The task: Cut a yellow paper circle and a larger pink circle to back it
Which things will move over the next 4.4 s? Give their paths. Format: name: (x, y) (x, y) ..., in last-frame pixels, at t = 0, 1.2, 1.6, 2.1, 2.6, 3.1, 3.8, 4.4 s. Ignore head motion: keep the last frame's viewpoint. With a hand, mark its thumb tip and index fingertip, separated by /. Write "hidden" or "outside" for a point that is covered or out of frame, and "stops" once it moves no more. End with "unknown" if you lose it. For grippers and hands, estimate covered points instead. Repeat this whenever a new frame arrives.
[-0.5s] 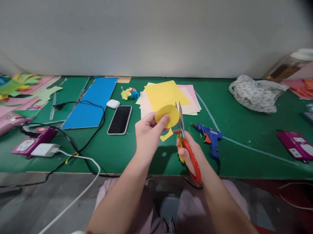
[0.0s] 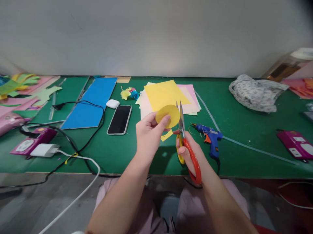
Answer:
yellow paper circle: (168, 116) (164, 114) (163, 114) (162, 114) (170, 121) (182, 137) (185, 133) (168, 116)
scissors with red and yellow handles: (184, 140) (182, 141) (182, 141) (183, 140) (197, 135) (207, 131) (208, 130) (188, 138)
left hand: (170, 116)/(167, 115) (166, 114)/(161, 108) (164, 114)/(160, 108) (163, 113)/(158, 107) (173, 118)/(170, 115) (187, 136)/(185, 122) (189, 133)/(184, 117) (171, 115)/(159, 102)
right hand: (179, 146)/(173, 134) (177, 147)/(172, 138) (176, 147)/(172, 140) (178, 150)/(173, 136) (185, 135)/(183, 127) (192, 136)/(193, 124) (192, 134)/(196, 122) (182, 146)/(177, 128)

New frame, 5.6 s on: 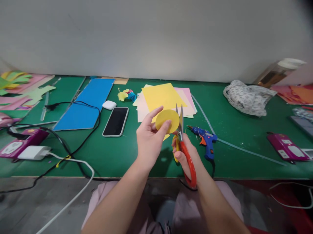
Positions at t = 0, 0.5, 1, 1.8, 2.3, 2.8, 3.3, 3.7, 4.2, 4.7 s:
yellow paper circle: (167, 122) (168, 122) (167, 122) (164, 120) (163, 119) (160, 118) (159, 118) (157, 117) (156, 117) (155, 116)
left hand: (171, 120)/(161, 107) (171, 122)/(162, 108) (170, 121)/(161, 107) (168, 120)/(158, 106) (166, 118)/(156, 105) (163, 117)/(154, 104) (161, 116)/(151, 103) (161, 115)/(150, 103) (160, 114)/(149, 102) (158, 113)/(147, 102)
right hand: (175, 152)/(172, 132) (174, 151)/(171, 134) (174, 150)/(171, 135) (174, 149)/(169, 138) (173, 149)/(169, 138) (172, 151)/(168, 140) (171, 152)/(168, 142) (171, 152)/(168, 143) (170, 153)/(167, 143) (169, 153)/(168, 145)

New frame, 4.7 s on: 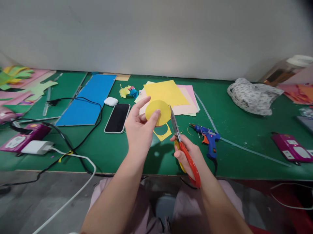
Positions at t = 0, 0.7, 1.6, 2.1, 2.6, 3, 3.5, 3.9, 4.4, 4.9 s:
yellow paper circle: (158, 113) (156, 112) (154, 112) (166, 117) (167, 118) (166, 118) (183, 130) (186, 132) (179, 126) (185, 134)
scissors with red and yellow handles: (180, 143) (179, 143) (181, 143) (183, 142) (183, 142) (185, 140) (206, 134) (207, 134) (211, 134) (212, 134)
left hand: (162, 110)/(150, 98) (159, 109)/(147, 97) (157, 109)/(148, 99) (168, 116)/(162, 104) (169, 118)/(162, 105) (169, 117)/(162, 107) (179, 135)/(184, 139) (184, 127)/(181, 112) (183, 127)/(177, 111) (186, 138)/(190, 139)
right hand: (173, 151)/(170, 143) (172, 153)/(170, 145) (173, 152)/(170, 143) (180, 155)/(172, 135) (180, 154)/(172, 135) (177, 145)/(174, 135) (191, 136)/(193, 125) (191, 137)/(196, 125) (194, 134)/(199, 125) (196, 135)/(200, 124)

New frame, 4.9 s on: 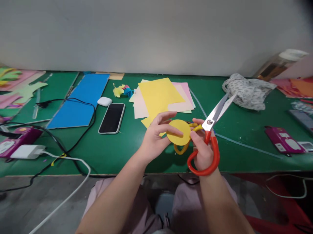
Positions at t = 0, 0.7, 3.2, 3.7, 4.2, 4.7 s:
yellow paper circle: (179, 132) (174, 129) (164, 116) (164, 116) (162, 115) (160, 114)
scissors with red and yellow handles: (205, 131) (201, 131) (179, 138) (179, 139) stops
left hand: (179, 136)/(183, 136) (178, 126)/(176, 126) (165, 114)/(167, 112) (165, 113)/(167, 113) (164, 112)/(163, 112) (161, 112)/(160, 110)
right hand: (190, 132)/(193, 121) (184, 134)/(190, 122) (173, 151)/(168, 129) (174, 150)/(168, 132) (172, 148)/(167, 134) (171, 149)/(167, 137)

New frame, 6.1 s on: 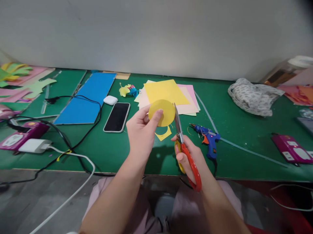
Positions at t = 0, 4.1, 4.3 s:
yellow paper circle: (162, 113) (165, 119) (164, 119)
left hand: (162, 110)/(159, 104) (169, 120)/(157, 94) (168, 119)/(155, 94)

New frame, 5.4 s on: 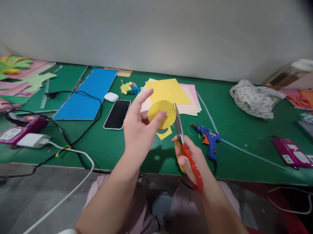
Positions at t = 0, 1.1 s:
left hand: (166, 113)/(152, 90) (160, 108)/(147, 89)

